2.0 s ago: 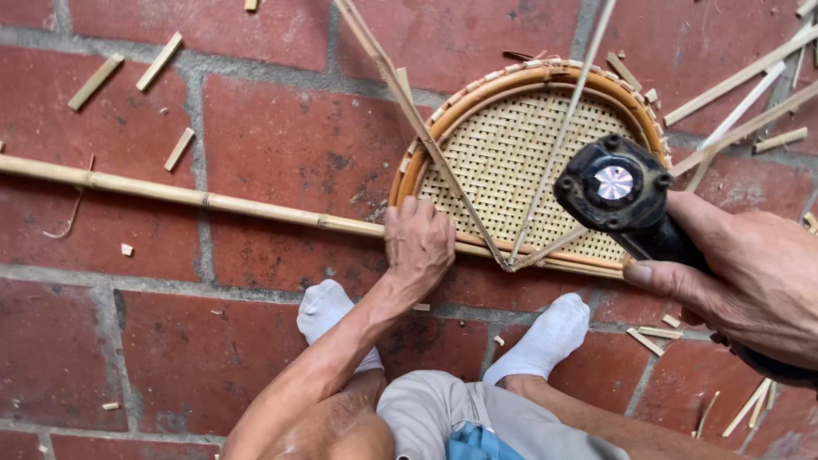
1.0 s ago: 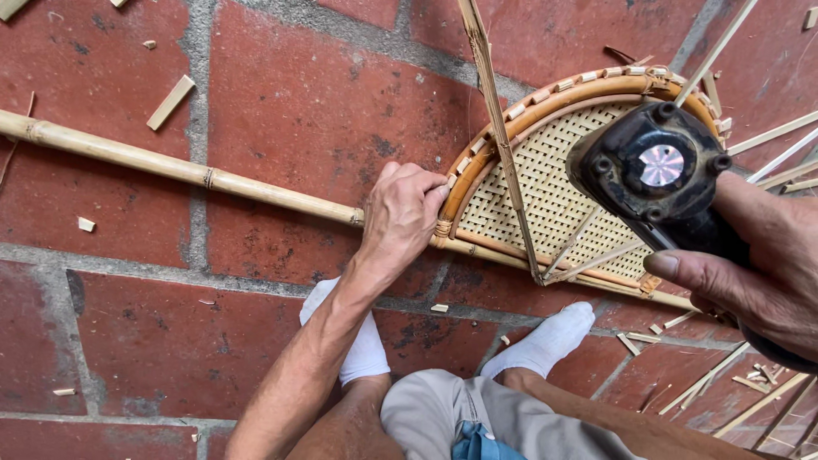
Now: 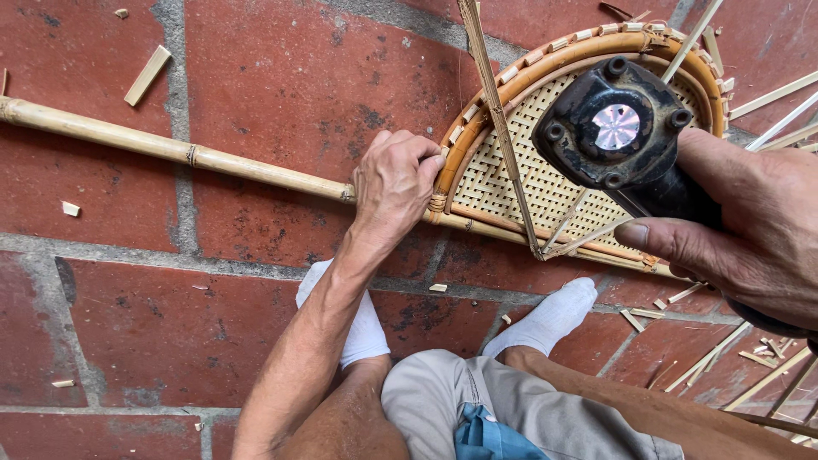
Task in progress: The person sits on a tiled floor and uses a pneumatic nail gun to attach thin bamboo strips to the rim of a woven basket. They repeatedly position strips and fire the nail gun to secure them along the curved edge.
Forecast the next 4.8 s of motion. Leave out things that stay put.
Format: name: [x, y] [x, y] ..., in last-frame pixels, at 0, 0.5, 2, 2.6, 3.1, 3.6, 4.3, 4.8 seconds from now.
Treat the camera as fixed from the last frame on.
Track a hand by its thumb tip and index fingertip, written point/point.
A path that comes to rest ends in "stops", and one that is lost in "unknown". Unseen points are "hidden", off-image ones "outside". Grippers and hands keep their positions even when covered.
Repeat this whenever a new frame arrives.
black pneumatic nail gun: [636, 164] [552, 145] [401, 161] [399, 154] [417, 143] [425, 148] [783, 299] [670, 351]
left hand: [439, 155]/[435, 158] [440, 152]/[436, 155] [430, 145]/[423, 142] [428, 144]/[417, 145] [432, 143]/[424, 153] [431, 143]/[432, 152] [445, 152]/[447, 145] [444, 173]/[424, 145]
right hand: [637, 238]/[676, 206] [561, 210]/[561, 153] [385, 164]/[428, 162] [377, 146]/[415, 149] [382, 140]/[409, 139] [382, 148]/[412, 141] [713, 304]/[738, 296] [595, 349]/[628, 340]

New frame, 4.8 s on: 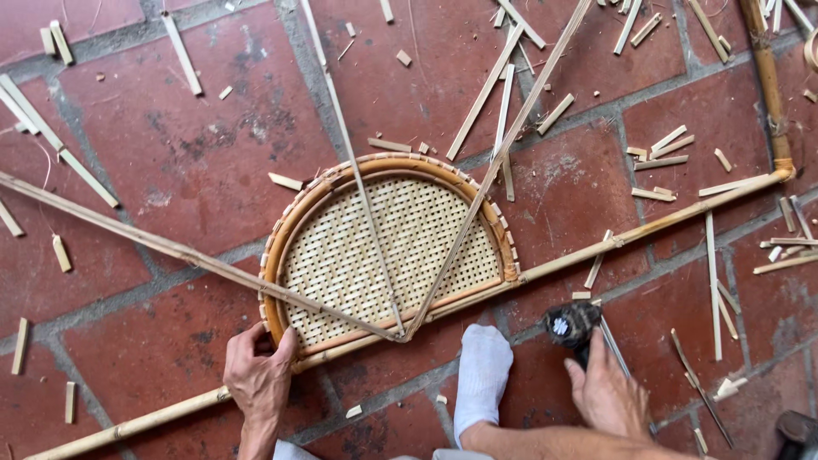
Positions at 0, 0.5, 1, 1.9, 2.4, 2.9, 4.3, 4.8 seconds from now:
black pneumatic nail gun: [582, 335] [569, 352] [570, 373] [602, 289] stops
left hand: [287, 330]/[263, 323] [276, 316]/[252, 308] [290, 352]/[262, 322] [267, 386]/[259, 374] [279, 414]/[272, 409] [243, 366]/[237, 366] unknown
right hand: [571, 362]/[605, 329] [530, 374]/[576, 342] [536, 395]/[575, 362] [441, 457]/[440, 448] [525, 340]/[524, 336] [543, 402]/[544, 398] [562, 421]/[566, 439] [549, 444]/[553, 445]

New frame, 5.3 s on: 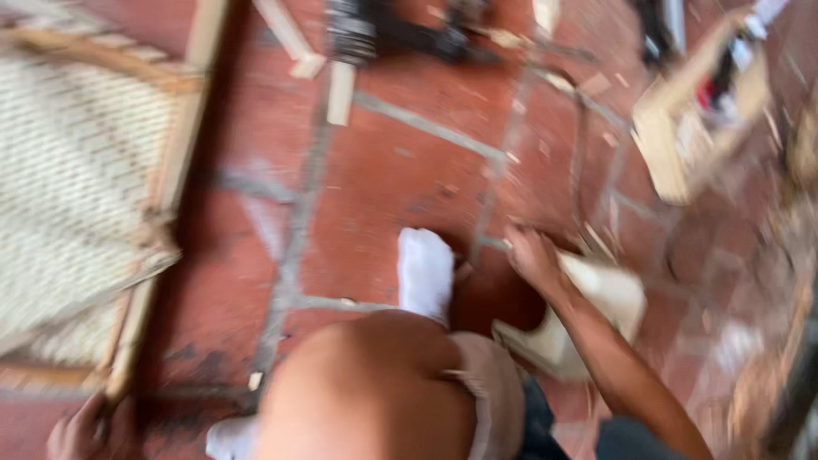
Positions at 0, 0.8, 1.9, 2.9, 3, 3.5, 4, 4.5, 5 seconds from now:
small bamboo piece: hidden [270, 321] [216, 360] [154, 312] [154, 313] [158, 315] [153, 311] [139, 322] [137, 319]
left hand: [165, 410]/[148, 409] [236, 362]/[226, 352] [208, 377]/[216, 367] [151, 321]/[154, 311] [150, 321]/[154, 312] [151, 320]/[159, 314] [147, 317]/[157, 313] [142, 323]/[144, 325] [135, 326]/[141, 322]
right hand: [517, 243]/[514, 236] [270, 314]/[270, 304] [235, 357]/[229, 351] [198, 303]/[176, 307] [197, 304]/[175, 307] [193, 308]/[174, 310] [141, 312]/[145, 312] [131, 317]/[121, 308] [143, 293]/[148, 279]

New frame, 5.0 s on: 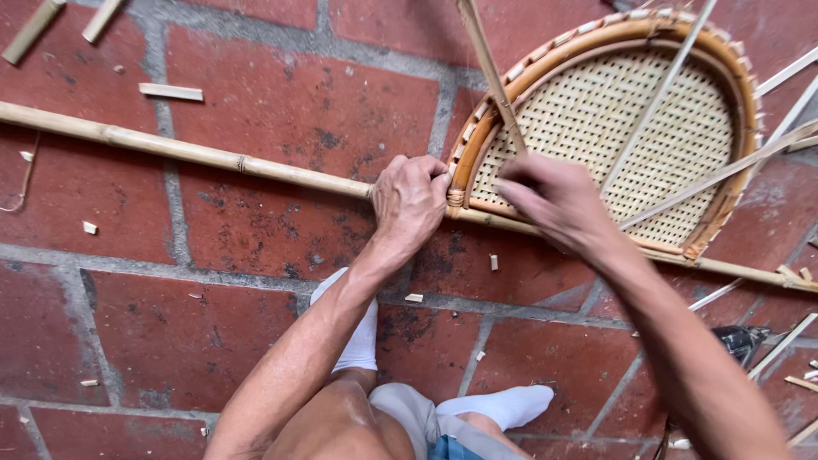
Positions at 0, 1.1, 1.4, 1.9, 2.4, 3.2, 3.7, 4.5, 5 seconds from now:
black pneumatic nail gun: [738, 345] outside [485, 149] [369, 132] [361, 136] [367, 133] [367, 135] [425, 171] [744, 307]
left hand: [446, 171]/[443, 171] [460, 187]/[468, 171] [468, 195]/[473, 175] [478, 194]/[475, 168] [481, 181]/[469, 151] [485, 178]/[480, 159] [483, 179]/[476, 156] [455, 208]/[461, 193] [554, 275]/[556, 268]
right hand: [506, 191]/[508, 184] outside [442, 167]/[463, 142] [406, 165]/[428, 142] [407, 168]/[427, 144] [412, 166]/[426, 143] [412, 164]/[426, 141] [457, 202]/[478, 169] [699, 327]/[740, 299]

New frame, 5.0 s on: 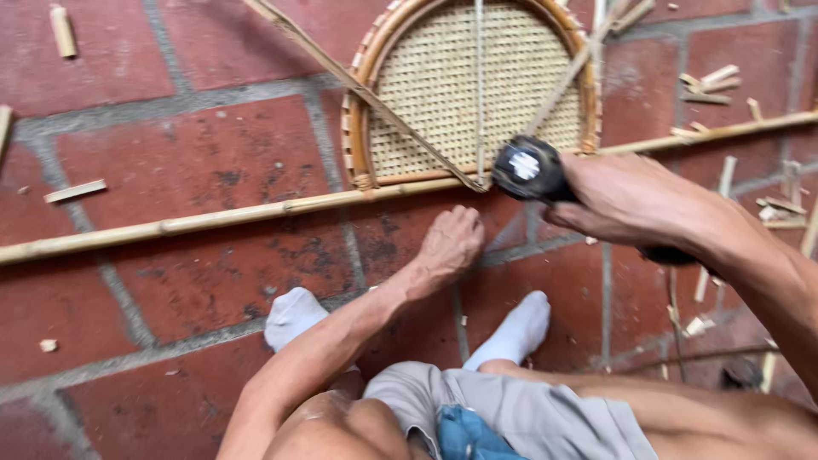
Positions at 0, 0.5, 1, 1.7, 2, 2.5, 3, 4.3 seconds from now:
black pneumatic nail gun: [562, 185] [569, 221] [558, 227] [547, 228] [538, 226] [583, 252] [600, 260] [600, 227]
left hand: [474, 237]/[473, 231] [362, 173]/[357, 169] [360, 177]/[358, 175] [357, 175]/[355, 174] [358, 172]/[358, 172] [359, 160]/[354, 154] [409, 105]/[408, 100] [545, 179]/[547, 179]
right hand: [544, 212]/[566, 183] [566, 241]/[575, 219] [560, 247]/[565, 223] [549, 245]/[558, 219] [546, 242]/[559, 222] [584, 275]/[581, 228] [580, 274]/[600, 241] [565, 244]/[591, 227]

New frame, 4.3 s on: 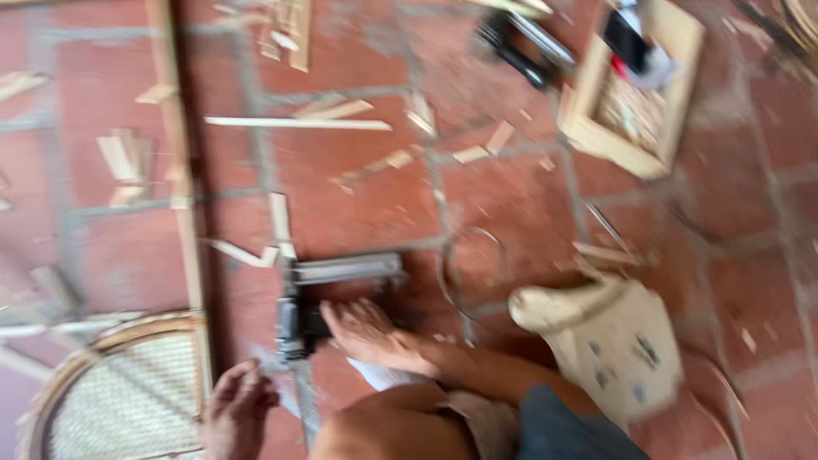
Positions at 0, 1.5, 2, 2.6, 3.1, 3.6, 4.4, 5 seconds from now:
black pneumatic nail gun: [326, 307] [317, 292] stops
small bamboo piece: hidden hidden [278, 363] [264, 339] [255, 323] [256, 323] [265, 307] [323, 281]
left hand: [252, 377]/[257, 367] [303, 351]/[314, 354] [272, 362]/[286, 367] [238, 341]/[251, 333] [244, 326]/[260, 328] [245, 333]/[251, 326] [248, 309]/[261, 303] [309, 280]/[314, 275]
right hand: [335, 346]/[328, 306] [304, 361]/[294, 352] [279, 364]/[278, 358] [573, 150]/[600, 137] [520, 151]/[512, 144] [549, 177]/[547, 175] [553, 157]/[550, 161] [479, 189]/[475, 187]

